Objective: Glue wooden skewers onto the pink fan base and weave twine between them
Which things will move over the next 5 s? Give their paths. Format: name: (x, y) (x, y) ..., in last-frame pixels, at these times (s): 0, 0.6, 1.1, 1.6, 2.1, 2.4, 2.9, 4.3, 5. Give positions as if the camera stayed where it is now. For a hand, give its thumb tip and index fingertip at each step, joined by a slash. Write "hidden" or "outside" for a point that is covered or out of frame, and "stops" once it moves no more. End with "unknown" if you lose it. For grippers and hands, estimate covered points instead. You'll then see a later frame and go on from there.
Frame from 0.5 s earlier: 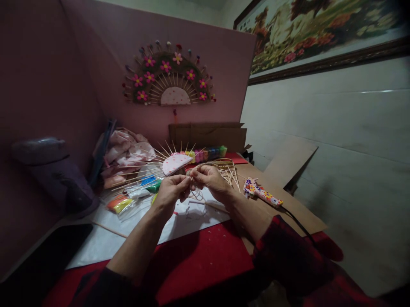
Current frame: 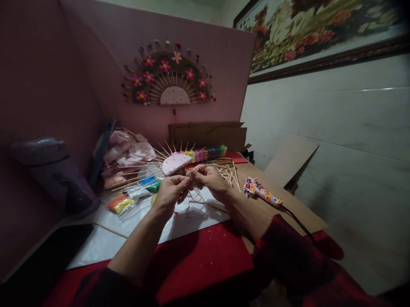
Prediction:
right hand: (188, 171)/(192, 178) (187, 173)/(192, 177) (192, 166)/(191, 175) (192, 168)/(191, 175) (191, 171)/(192, 177) (189, 172)/(192, 180) (194, 167)/(191, 175) (198, 163)/(198, 168) (199, 163)/(198, 168)

